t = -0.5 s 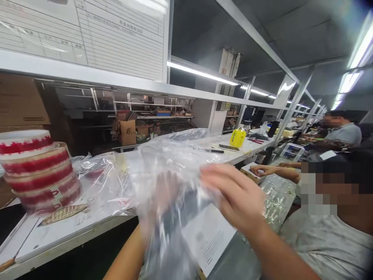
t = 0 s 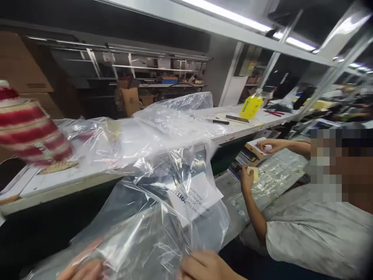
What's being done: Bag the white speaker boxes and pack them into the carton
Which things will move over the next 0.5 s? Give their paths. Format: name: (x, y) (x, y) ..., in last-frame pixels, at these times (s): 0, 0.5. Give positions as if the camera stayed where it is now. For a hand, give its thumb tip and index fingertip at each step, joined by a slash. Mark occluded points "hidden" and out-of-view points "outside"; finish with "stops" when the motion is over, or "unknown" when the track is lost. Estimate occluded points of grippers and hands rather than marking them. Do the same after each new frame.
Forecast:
clear plastic bag: (157, 222) outside

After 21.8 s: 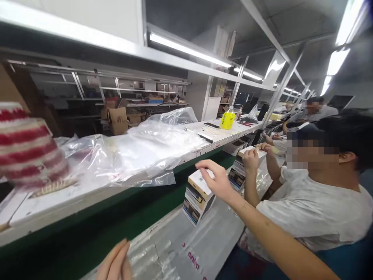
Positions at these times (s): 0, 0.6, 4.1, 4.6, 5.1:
white speaker box: (199, 196) (207, 184) (187, 196) (173, 235) (152, 256)
clear plastic bag: hidden (162, 147) (177, 233) outside outside
left hand: (129, 244)/(135, 229) (155, 141)/(149, 148) (173, 190)/(167, 187) (133, 224)/(134, 217) (117, 260)/(115, 261)
right hand: (202, 169)/(196, 170) (174, 144)/(173, 139) (198, 196)/(195, 180) (182, 227)/(174, 218) outside

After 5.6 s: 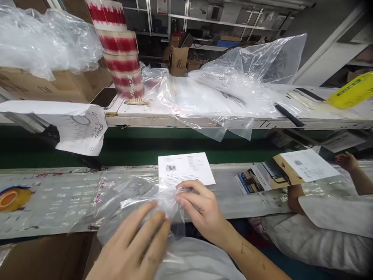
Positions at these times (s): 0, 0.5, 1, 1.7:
white speaker box: (186, 171) (186, 171) (186, 171) (177, 159)
clear plastic bag: (143, 214) outside outside (159, 200)

